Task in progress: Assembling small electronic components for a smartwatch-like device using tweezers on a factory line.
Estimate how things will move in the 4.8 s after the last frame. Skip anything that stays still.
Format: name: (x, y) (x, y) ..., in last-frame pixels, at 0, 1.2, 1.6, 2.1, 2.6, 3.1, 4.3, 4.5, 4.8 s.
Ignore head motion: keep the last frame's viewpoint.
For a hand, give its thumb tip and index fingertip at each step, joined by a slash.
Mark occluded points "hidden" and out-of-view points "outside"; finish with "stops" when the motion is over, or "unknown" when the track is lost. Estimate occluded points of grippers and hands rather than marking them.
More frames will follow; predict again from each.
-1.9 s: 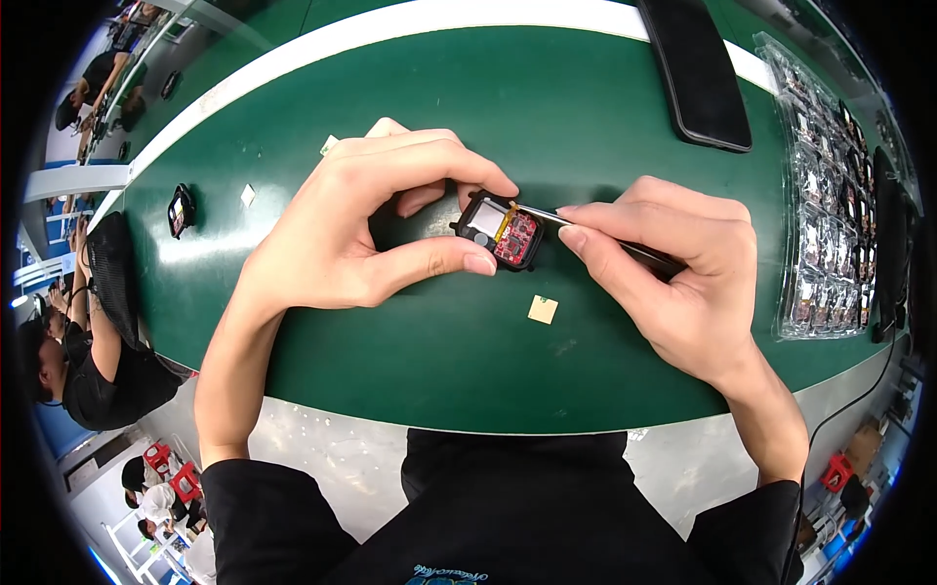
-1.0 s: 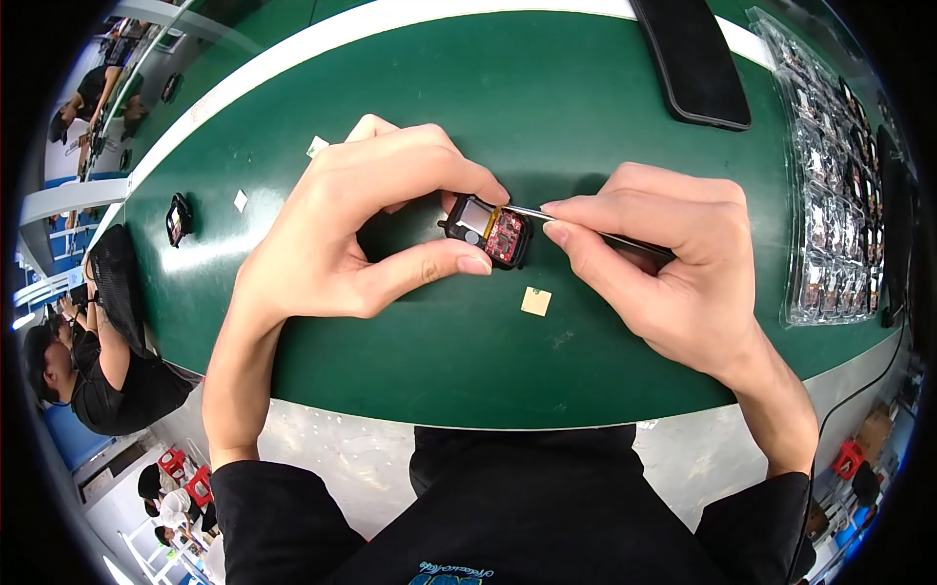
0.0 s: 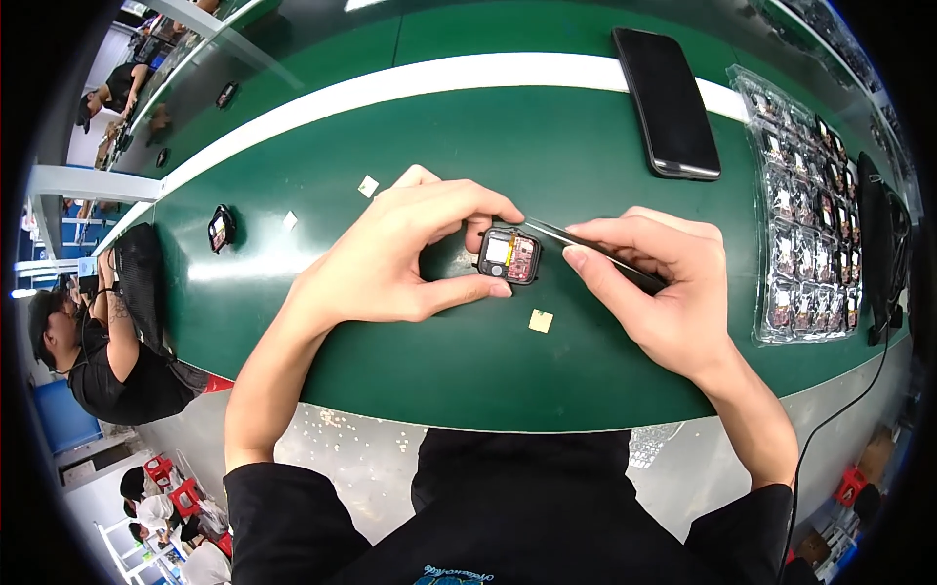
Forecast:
metal tweezers: (593, 252) (828, 304) (839, 318) (720, 235) (575, 253) (569, 267) stops
open black smartwatch case: (509, 254) (813, 292) (827, 303) hidden hidden hidden hidden hidden hidden
open black smartwatch case: (225, 95) (243, 80) (349, 94) (483, 229) (462, 244) (484, 261) stops
left hand: (490, 296)/(517, 228) (255, 83)/(251, 67) (343, 106)/(361, 82) (495, 264)/(502, 195) (463, 289)/(491, 217) (472, 308)/(493, 232) (462, 308)/(485, 229) stops
right hand: (579, 258)/(571, 239) (797, 311)/(824, 297) (821, 313)/(839, 313) (708, 243)/(705, 219) (559, 248)/(557, 233) (558, 267)/(547, 255) (554, 264)/(542, 245) (553, 266)/(542, 248) (553, 269)/(540, 253)

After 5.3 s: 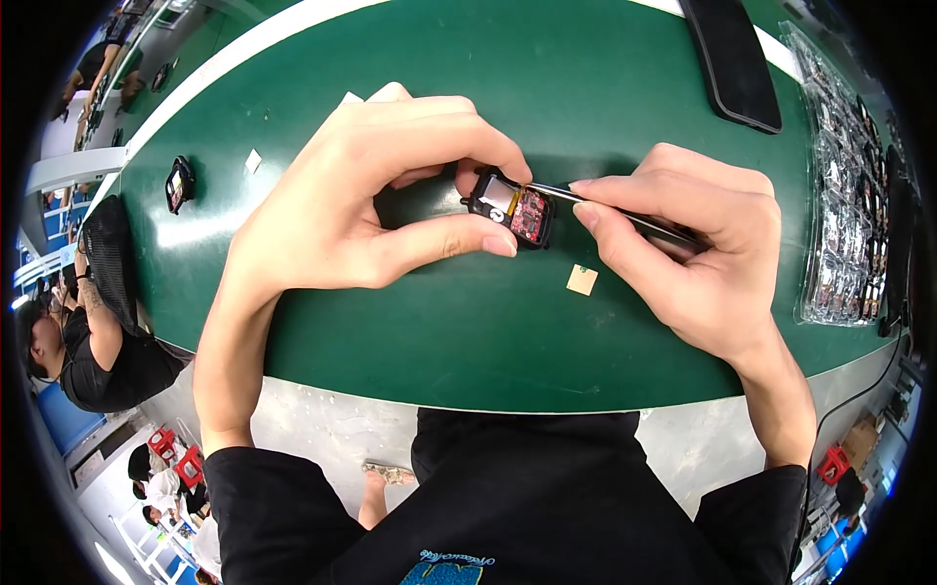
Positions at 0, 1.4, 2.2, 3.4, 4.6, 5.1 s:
metal tweezers: (611, 214) (622, 177) (586, 187) (738, 130) (607, 209) (601, 206)
open black smartwatch case: (512, 209) (517, 198) (551, 204) hidden hidden hidden
open black smartwatch case: (161, 75) (161, 75) (161, 75) (519, 183) (512, 203) (518, 195)
left hand: (488, 262)/(512, 178) (499, 248)/(529, 165) (276, 30)/outside (496, 224)/(558, 121) (494, 255)/(518, 158) (500, 241)/(517, 154)
right hand: (597, 214)/(581, 190) (598, 190)/(598, 155) (563, 238)/(576, 161) (731, 127)/(707, 100) (597, 211)/(590, 196) (599, 213)/(591, 180)

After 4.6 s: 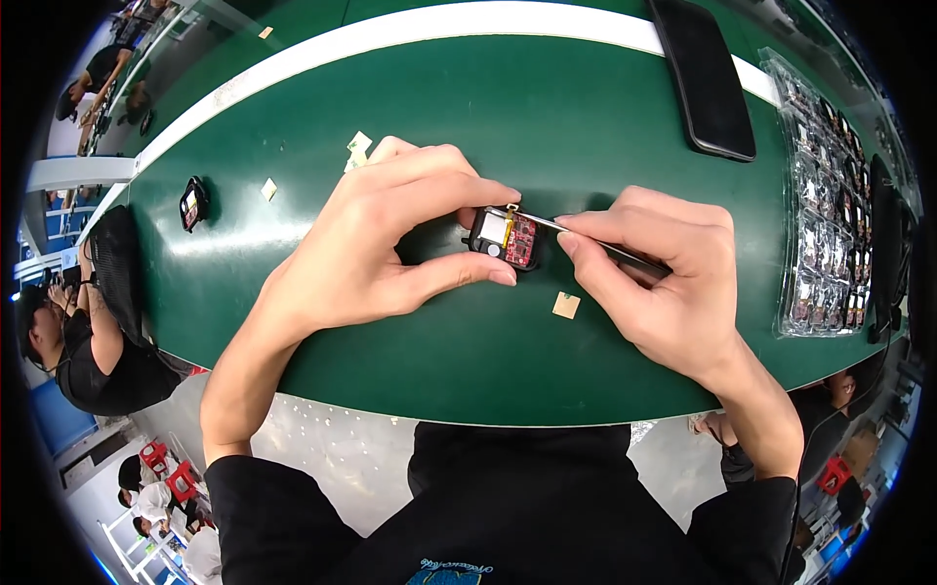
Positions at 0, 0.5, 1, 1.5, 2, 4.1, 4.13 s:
metal tweezers: (589, 240) (583, 238) (592, 245) (589, 248) (588, 251) (856, 161) (856, 158)
open black smartwatch case: (504, 237) (509, 230) (499, 242) (497, 246) (500, 244) (885, 179) (887, 177)
left hand: (489, 282)/(510, 196) (494, 269)/(509, 192) (478, 285)/(503, 207) (481, 289)/(500, 211) (481, 285)/(500, 216) (287, 150)/(289, 122) (296, 144)/(299, 115)
right hand: (580, 242)/(573, 229) (581, 243)/(573, 215) (582, 242)/(571, 230) (578, 244)/(566, 238) (575, 250)/(565, 238) (841, 146)/(843, 149) (840, 141)/(841, 143)

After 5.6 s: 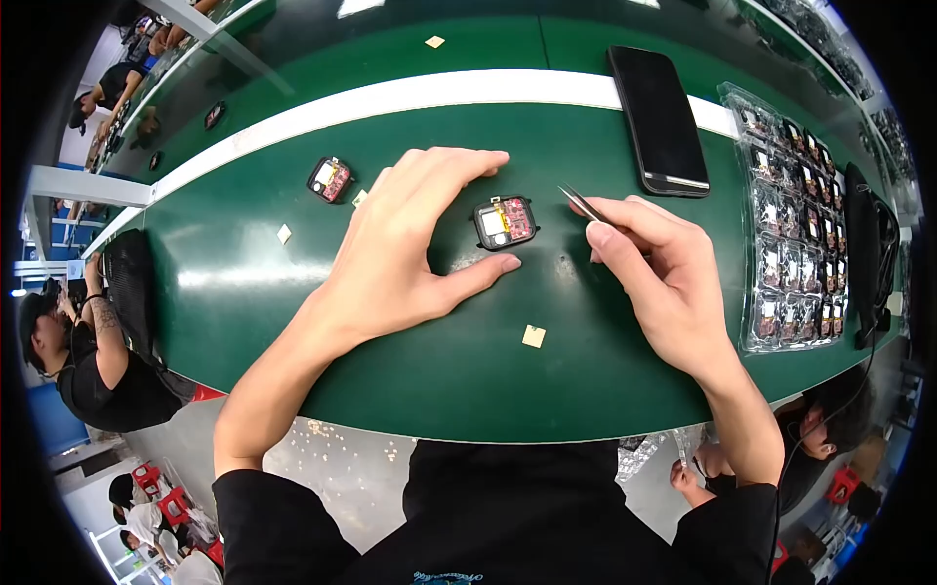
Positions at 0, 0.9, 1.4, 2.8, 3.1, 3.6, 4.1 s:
metal tweezers: (603, 224) (585, 274) (586, 272) (579, 275) (581, 277) (579, 282) (590, 253)
open black smartwatch case: (504, 222) (512, 270) (510, 262) (502, 272) stops
left hand: (494, 260)/(508, 169) (492, 303)/(512, 240) (489, 302)/(509, 235) (479, 309)/(503, 244) (482, 308)/(503, 249) (481, 306)/(503, 251) (487, 307)/(512, 245)
right hand: (593, 232)/(577, 206) (578, 273)/(575, 268) (575, 271)/(566, 254) (568, 277)/(559, 263) (572, 278)/(559, 264) (572, 282)/(565, 273) (576, 255)/(570, 238)

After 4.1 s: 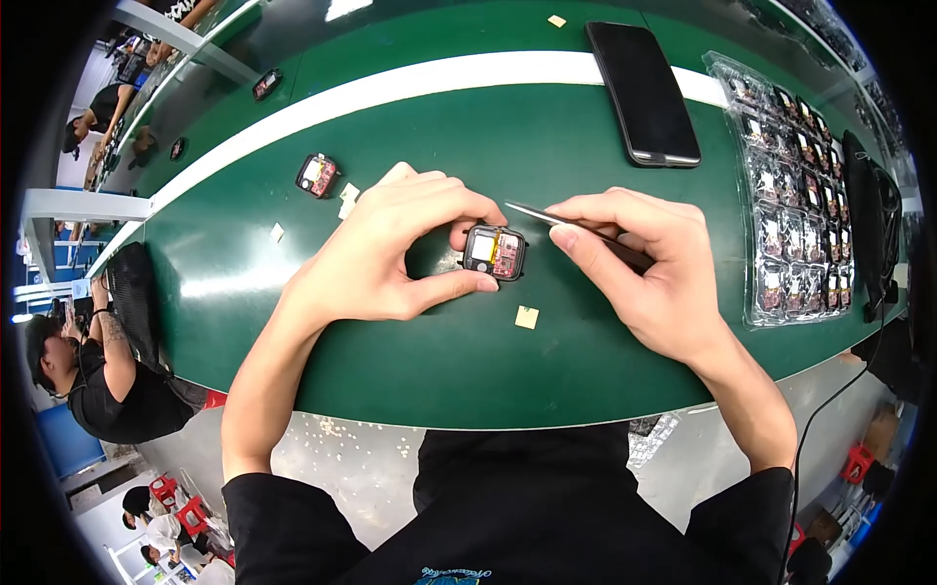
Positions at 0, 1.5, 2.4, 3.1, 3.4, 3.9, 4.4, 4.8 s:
metal tweezers: (577, 230) (834, 247) (669, 256) (583, 262) (578, 260) stops
open black smartwatch case: (493, 252) (819, 254) hidden hidden hidden hidden hidden hidden
open black smartwatch case: (266, 83) (300, 62) (510, 247) (501, 244) (500, 248) (505, 242) (496, 247) (495, 250)
left hand: (479, 292)/(499, 228) (318, 71)/(316, 46) (490, 274)/(496, 206) (486, 299)/(498, 224) (486, 301)/(498, 225) (484, 290)/(500, 219) (477, 298)/(492, 222) (478, 305)/(490, 222)
right hand: (563, 232)/(555, 216) (810, 255)/(830, 249) (661, 260)/(657, 234) (569, 259)/(561, 250) (567, 258)/(558, 246) (571, 255)/(559, 230) (563, 256)/(552, 238) (562, 259)/(554, 243)

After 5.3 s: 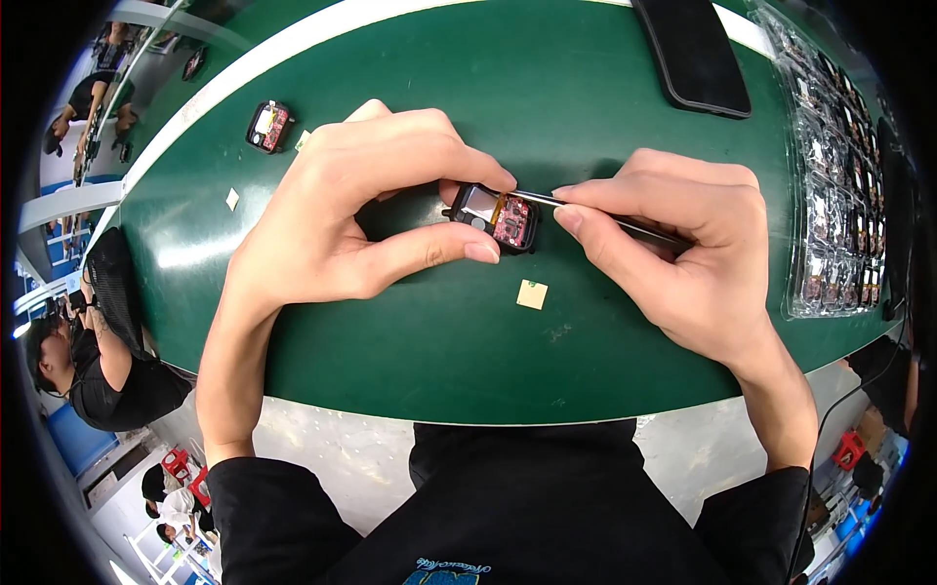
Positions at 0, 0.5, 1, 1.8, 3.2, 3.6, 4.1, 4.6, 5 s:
metal tweezers: (600, 218) (596, 219) (595, 223) (599, 190) (862, 297) (732, 237) (618, 211) (602, 222) (602, 219)
open black smartwatch case: (493, 216) (492, 215) (488, 214) (496, 206) (850, 281) hidden hidden hidden hidden
open black smartwatch case: (193, 61) (193, 61) (193, 61) (193, 61) (329, 26) (491, 173) (507, 201) (504, 216) (506, 207)
left hand: (474, 271)/(490, 183) (476, 271)/(490, 179) (468, 263)/(492, 179) (477, 257)/(502, 172) (342, 47)/outside (487, 233)/(490, 116) (485, 262)/(501, 169) (487, 268)/(505, 173) (486, 261)/(495, 167)
right hand: (577, 217)/(568, 197) (581, 220)/(567, 202) (581, 220)/(576, 210) (580, 199)/(577, 166) (841, 286)/(858, 271) (715, 228)/(709, 189) (597, 208)/(593, 191) (588, 221)/(589, 208) (592, 219)/(590, 196)

